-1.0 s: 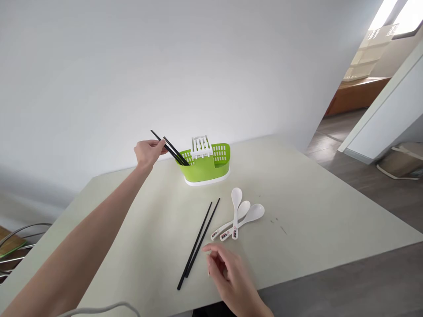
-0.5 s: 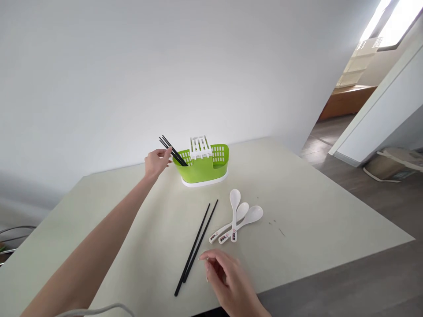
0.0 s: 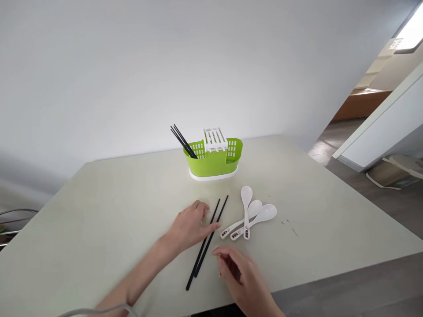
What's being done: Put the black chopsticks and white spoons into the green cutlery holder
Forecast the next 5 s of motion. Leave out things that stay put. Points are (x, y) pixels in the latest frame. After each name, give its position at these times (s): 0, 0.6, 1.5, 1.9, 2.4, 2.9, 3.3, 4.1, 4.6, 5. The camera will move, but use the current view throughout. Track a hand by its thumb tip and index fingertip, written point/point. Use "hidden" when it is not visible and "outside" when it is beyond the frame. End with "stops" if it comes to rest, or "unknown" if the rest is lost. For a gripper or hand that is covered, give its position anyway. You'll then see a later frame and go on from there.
pair of black chopsticks: (208, 240) (180, 223) (169, 182) (175, 204) (198, 219) (202, 216) (204, 217) (197, 219) (192, 223) (176, 198)
left hand: (217, 224)/(208, 215) (179, 225)/(187, 225) (175, 189)/(172, 187) (170, 196)/(173, 197) (191, 211)/(194, 208) (194, 211)/(198, 208) (199, 212)/(202, 210) (195, 216)/(199, 216) (183, 210)/(185, 214) (166, 185)/(163, 189)
right hand: (219, 260)/(211, 260) (218, 260)/(211, 259) (219, 261)/(212, 260) (220, 261)/(212, 257) (227, 255)/(214, 243) (233, 251)/(216, 241) (232, 250)/(215, 240) (229, 251)/(218, 240) (227, 253)/(216, 243) (229, 253)/(215, 248)

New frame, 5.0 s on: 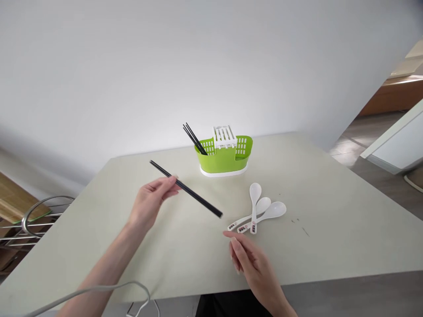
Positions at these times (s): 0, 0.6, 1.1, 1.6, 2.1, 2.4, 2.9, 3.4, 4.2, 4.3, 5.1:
pair of black chopsticks: (186, 188) (174, 130) (188, 138) (193, 140) hidden hidden hidden hidden hidden hidden hidden
white spoon: (254, 206) (254, 206) (254, 206) (254, 206) (254, 206) (254, 206) (258, 208) (255, 208) (204, 135) (201, 139) (194, 147)
left hand: (177, 177)/(175, 181) (171, 124)/(168, 129) (190, 134)/(185, 138) (197, 139)/(192, 143) (180, 157)/(184, 167) (177, 170)/(182, 180) (180, 181)/(185, 192) (181, 184)/(186, 194) stops
right hand: (234, 242)/(221, 237) (229, 246)/(218, 251) (228, 247)/(216, 251) (227, 247)/(216, 254) (229, 247)/(221, 254) (262, 210)/(261, 211) (251, 192)/(254, 185) (236, 192)/(243, 194) (195, 120)/(205, 122) (192, 126)/(200, 128) (193, 147)/(189, 147)

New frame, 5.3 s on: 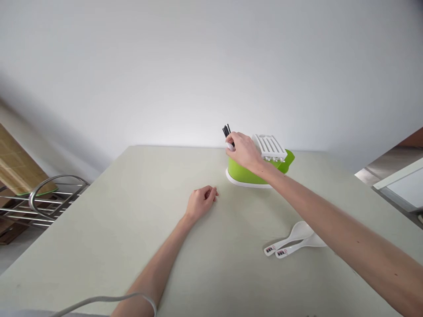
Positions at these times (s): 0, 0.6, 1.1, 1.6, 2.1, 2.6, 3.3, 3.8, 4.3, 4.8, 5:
white spoon: (303, 244) (303, 244) (303, 244) (308, 250) (272, 165) (249, 149) (234, 150) stops
white spoon: (290, 239) (290, 239) (290, 239) (290, 239) (290, 239) (290, 239) (290, 239) (290, 239) (293, 236) (291, 183) (287, 147)
right hand: (230, 149)/(226, 144) (281, 198)/(274, 198) (321, 226)/(315, 224) (327, 241)/(327, 245) (295, 150)/(296, 157) (247, 142)/(249, 142) (236, 152)/(235, 148) (283, 206)/(277, 204) (300, 225)/(310, 232) (304, 166)/(301, 173) (301, 133)/(295, 135)

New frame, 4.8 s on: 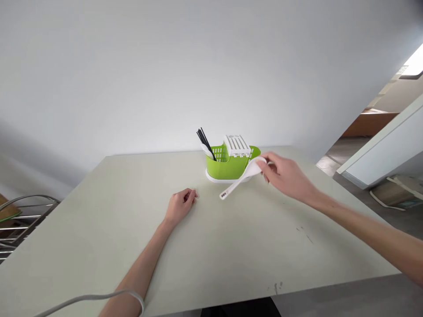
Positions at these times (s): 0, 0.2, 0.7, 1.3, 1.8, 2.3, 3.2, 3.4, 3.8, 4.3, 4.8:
green cutlery holder: (231, 164) (231, 164) (231, 164) (231, 164) (231, 164) (232, 164) (275, 154) (284, 153) stops
white spoon: (243, 177) (237, 147) (225, 150) (217, 158) (288, 145) stops
right hand: (257, 162)/(259, 168) (249, 135)/(248, 137) (224, 140)/(227, 142) (214, 158)/(214, 159) (231, 163)/(225, 145) (237, 161)/(232, 143) (284, 143)/(285, 138) (293, 140)/(293, 135) (283, 160)/(285, 144) (244, 185)/(238, 186) (242, 186)/(238, 190)

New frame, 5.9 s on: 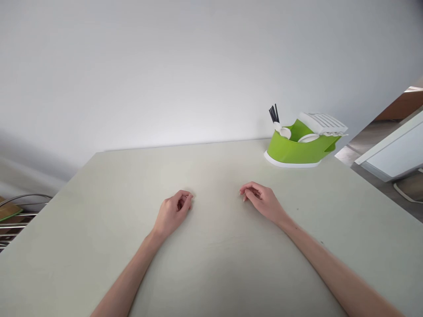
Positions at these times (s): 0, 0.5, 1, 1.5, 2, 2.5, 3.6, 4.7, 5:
right hand: (246, 190)/(241, 194) (246, 190)/(241, 194) (245, 190)/(241, 194) (246, 190)/(241, 195) (245, 191)/(241, 195) (245, 191)/(241, 194) (249, 186)/(245, 186) (309, 165)/(317, 152) (306, 176)/(310, 159)

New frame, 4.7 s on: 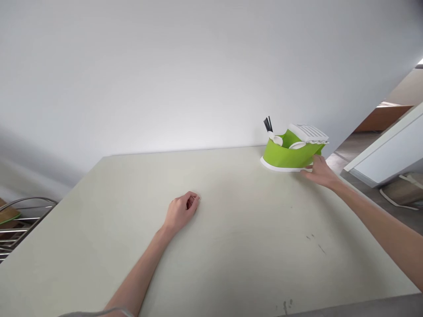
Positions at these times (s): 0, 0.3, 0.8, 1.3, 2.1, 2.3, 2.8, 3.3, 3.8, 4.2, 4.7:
green cutlery holder: (292, 152) (289, 154) (247, 166) (224, 175) stops
bundle of black chopsticks: (268, 126) (268, 126) (268, 126) (268, 126) (268, 126) (268, 126) (268, 126) (268, 126) (268, 126) (197, 150) (176, 123)
left hand: (198, 198)/(198, 204) (198, 198)/(198, 204) (198, 198)/(197, 203) (198, 197)/(198, 194) (197, 194)/(197, 191) (194, 191)/(194, 190) (183, 180)/(186, 184) (152, 155)/(166, 158) (177, 116)/(182, 126) (199, 122)/(188, 125) (126, 52)/(106, 50)
right hand: (301, 168)/(307, 158) (298, 179)/(301, 164) (264, 188)/(261, 173) (245, 198)/(237, 182) (266, 184)/(264, 179) (266, 187)/(263, 182) (266, 188)/(261, 185) stops

